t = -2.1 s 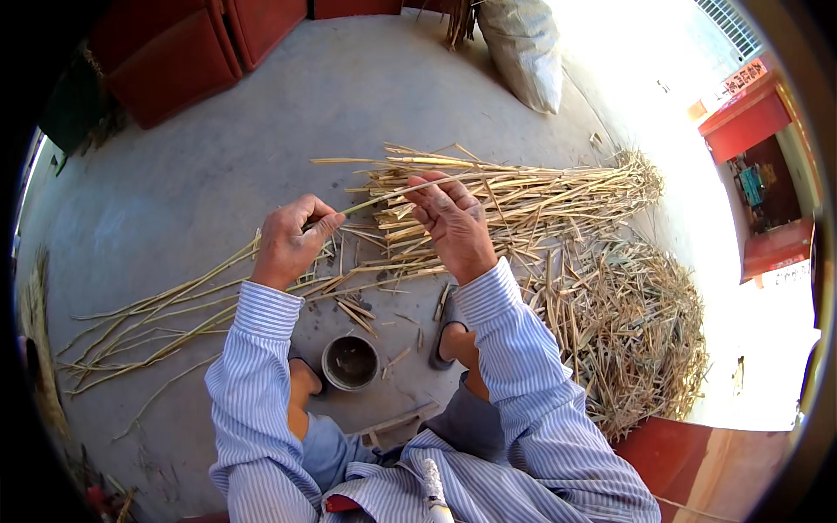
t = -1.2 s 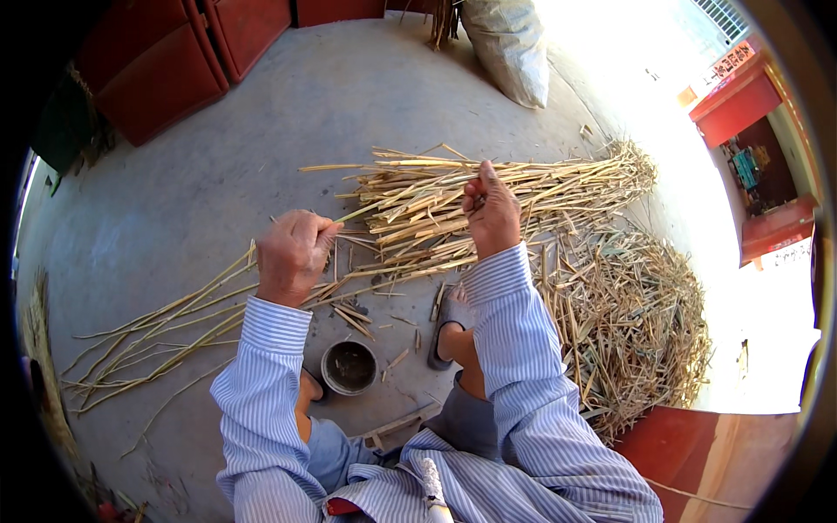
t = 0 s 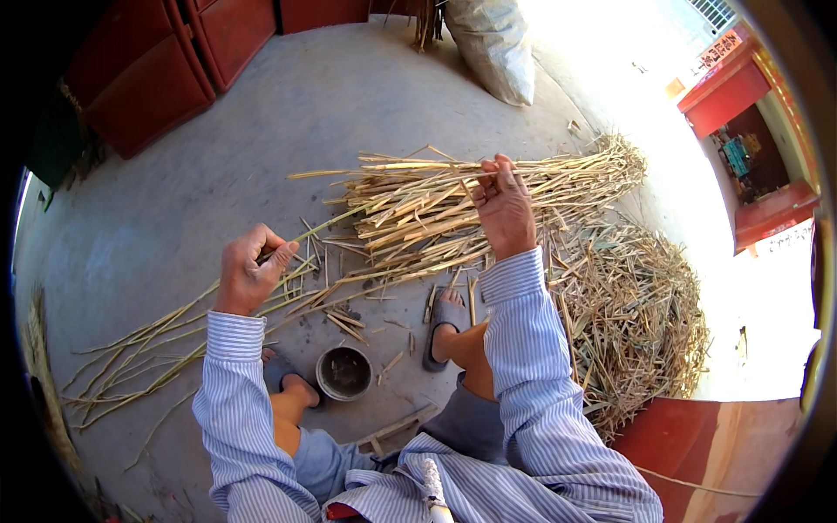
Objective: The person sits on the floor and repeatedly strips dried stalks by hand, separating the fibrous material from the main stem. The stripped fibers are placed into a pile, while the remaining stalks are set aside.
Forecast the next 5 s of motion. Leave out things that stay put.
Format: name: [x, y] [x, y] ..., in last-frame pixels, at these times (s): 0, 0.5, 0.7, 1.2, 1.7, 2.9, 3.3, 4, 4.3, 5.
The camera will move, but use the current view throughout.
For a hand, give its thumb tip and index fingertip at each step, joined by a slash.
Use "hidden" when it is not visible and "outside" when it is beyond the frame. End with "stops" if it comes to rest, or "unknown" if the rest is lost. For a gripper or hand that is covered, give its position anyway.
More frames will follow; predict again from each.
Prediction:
thin yellow-green stalk: [294, 241] [299, 243] [291, 244] [281, 260] [244, 304] [209, 323] [202, 365] hidden hidden hidden
long dried stalk with leafy tip: hidden hidden hidden hidden hidden hidden hidden [474, 258] [484, 239] [458, 244]
left hand: [295, 244]/[280, 251] [297, 249]/[280, 255] [289, 250]/[271, 258] [299, 258]/[284, 262] [328, 265]/[304, 264] [254, 296]/[253, 294] [292, 336]/[285, 337] [312, 358]/[304, 342] [318, 354]/[308, 336] [331, 289]/[324, 274]
right hand: [510, 165]/[499, 161] [471, 169]/[463, 176] [451, 181]/[448, 178] [435, 194]/[449, 186] [466, 198]/[470, 192] [580, 225]/[577, 226] [522, 212]/[518, 214] [444, 274]/[433, 276] [461, 241]/[453, 248] [341, 263]/[325, 279]

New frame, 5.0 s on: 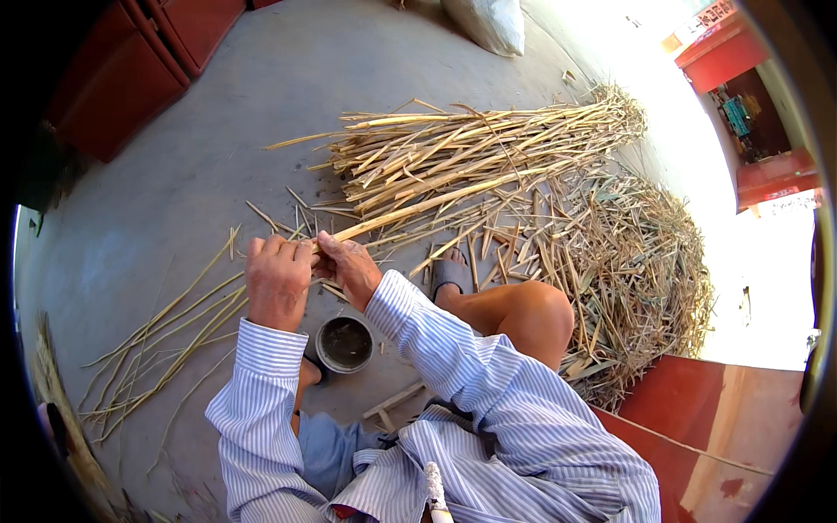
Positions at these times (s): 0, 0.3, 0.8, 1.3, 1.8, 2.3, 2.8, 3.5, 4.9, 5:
long dried stalk with leafy tip: [451, 197] [415, 203] [364, 224] [368, 233] [359, 233] [350, 239] [351, 238] [355, 236] [407, 183] [407, 180]
left hand: [316, 259]/[306, 244] [242, 270]/[234, 262] [299, 257]/[300, 255] [317, 253]/[305, 245] [309, 249]/[279, 252] [286, 230]/[274, 236] [329, 251]/[299, 222] [288, 260]/[271, 264] [293, 248]/[274, 245] [280, 247]/[263, 243]
right hand: [326, 229]/[310, 249] [404, 189]/[396, 198] [414, 197]/[407, 204] [409, 202]/[405, 221] [407, 210]/[405, 217] [401, 210]/[395, 215] [377, 212]/[368, 222] [420, 207]/[406, 214] [513, 130]/[504, 137] [518, 129]/[507, 135]

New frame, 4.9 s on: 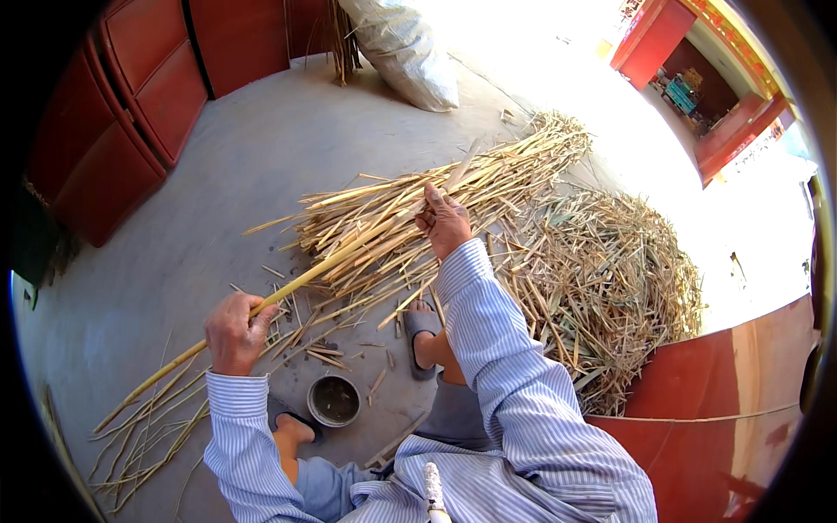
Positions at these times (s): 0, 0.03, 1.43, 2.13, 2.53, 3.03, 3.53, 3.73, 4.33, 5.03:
long dried stalk with leafy tip: [351, 248] [350, 246] [321, 233] [324, 258] [313, 272] [304, 275] [299, 286] [298, 294] [298, 284] [269, 276]
left hand: [268, 310]/[254, 308] [259, 310]/[246, 308] [240, 314]/[223, 317] [274, 312]/[254, 304] [263, 325]/[256, 327] [280, 322]/[265, 324] [280, 320]/[270, 321] [271, 331]/[263, 332] [273, 327]/[262, 329] [246, 299]/[246, 303]
right hand: [431, 186]/[426, 193] [435, 184]/[429, 191] [429, 176]/[422, 182] [375, 211]/[362, 226] [375, 200]/[367, 204] [365, 191]/[363, 202] [346, 211]/[344, 222] [387, 183]/[380, 190] [320, 239]/[322, 242] [304, 266]/[310, 268]

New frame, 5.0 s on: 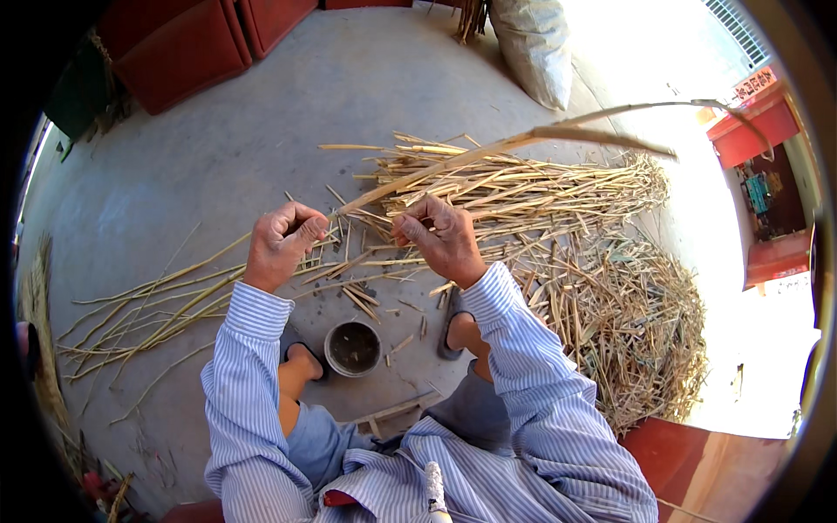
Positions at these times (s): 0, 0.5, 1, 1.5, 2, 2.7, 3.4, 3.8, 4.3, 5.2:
long dried stalk with leafy tip: [360, 203] [373, 216] [380, 217] [385, 213] [379, 208] [383, 230] [373, 222] [400, 219] [403, 216] [402, 224]
left hand: [323, 219]/[319, 223] [352, 237]/[343, 231] [365, 231]/[354, 221] [368, 231]/[356, 220] [366, 224]/[354, 217] [325, 200]/[309, 198] [335, 196]/[317, 185] [365, 242]/[355, 241] [377, 241]/[364, 231] [350, 256]/[338, 262]
right hand: [408, 208]/[410, 212] [456, 178]/[446, 174] [435, 182]/[426, 193] [430, 185]/[417, 203] [530, 182]/[515, 185] [482, 168]/[473, 182] [474, 168]/[467, 184] [480, 169]/[466, 168] [462, 173]/[457, 182] [505, 168]/[492, 167]

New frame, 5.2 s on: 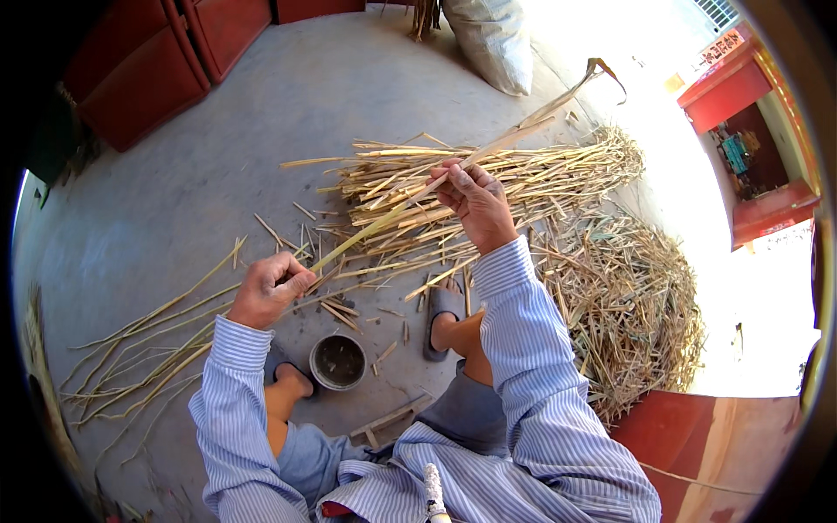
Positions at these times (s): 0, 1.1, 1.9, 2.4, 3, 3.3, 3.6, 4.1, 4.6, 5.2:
long dried stalk with leafy tip: [360, 237] [346, 259] [262, 284] [269, 271] [320, 245] [323, 240] [323, 246] [319, 250] [310, 255] [305, 257]
left hand: [313, 275]/[303, 282] [298, 288]/[285, 291] [293, 282]/[275, 283] [310, 251]/[305, 251] [329, 249]/[316, 249] [319, 249]/[307, 248] [345, 248]/[337, 243] [340, 244]/[333, 245] [345, 244]/[330, 244] [347, 238]/[331, 238]
right hand: [459, 165]/[446, 165] [517, 159]/[508, 160] [504, 158]/[497, 160] [412, 167]/[407, 172] [397, 190]/[392, 189] [456, 164]/[448, 169] [474, 163]/[466, 171] [438, 190]/[428, 177] [425, 179]/[422, 189] [409, 182]/[408, 189]

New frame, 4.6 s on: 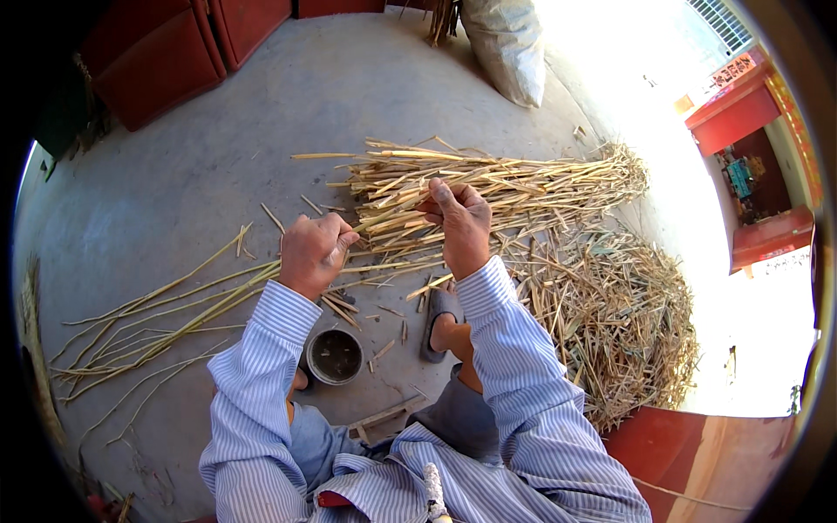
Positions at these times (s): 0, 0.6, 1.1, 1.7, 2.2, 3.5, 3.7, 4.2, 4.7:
long dried stalk with leafy tip: [320, 245] [315, 245] [302, 247] [273, 262] [215, 306] hidden hidden hidden hidden
thick pale dried stalk: [480, 263] [480, 263] [480, 263] [480, 263] hidden [476, 264] [478, 251] [452, 233] [399, 256]
left hand: [356, 236]/[341, 236] [358, 231]/[342, 229] [350, 223]/[338, 227] [335, 229]/[321, 229] [327, 241]/[314, 235] [292, 252]/[281, 243] [298, 256]/[287, 244] [298, 271]/[290, 268] [339, 279]/[322, 273]
right hand: [438, 179]/[435, 189] [424, 180]/[421, 187] [409, 187]/[403, 194] [462, 194]/[480, 170] [395, 190]/[392, 192] [442, 280]/[432, 285] [433, 265]/[426, 268] [372, 247]/[369, 248] [357, 257]/[350, 265]

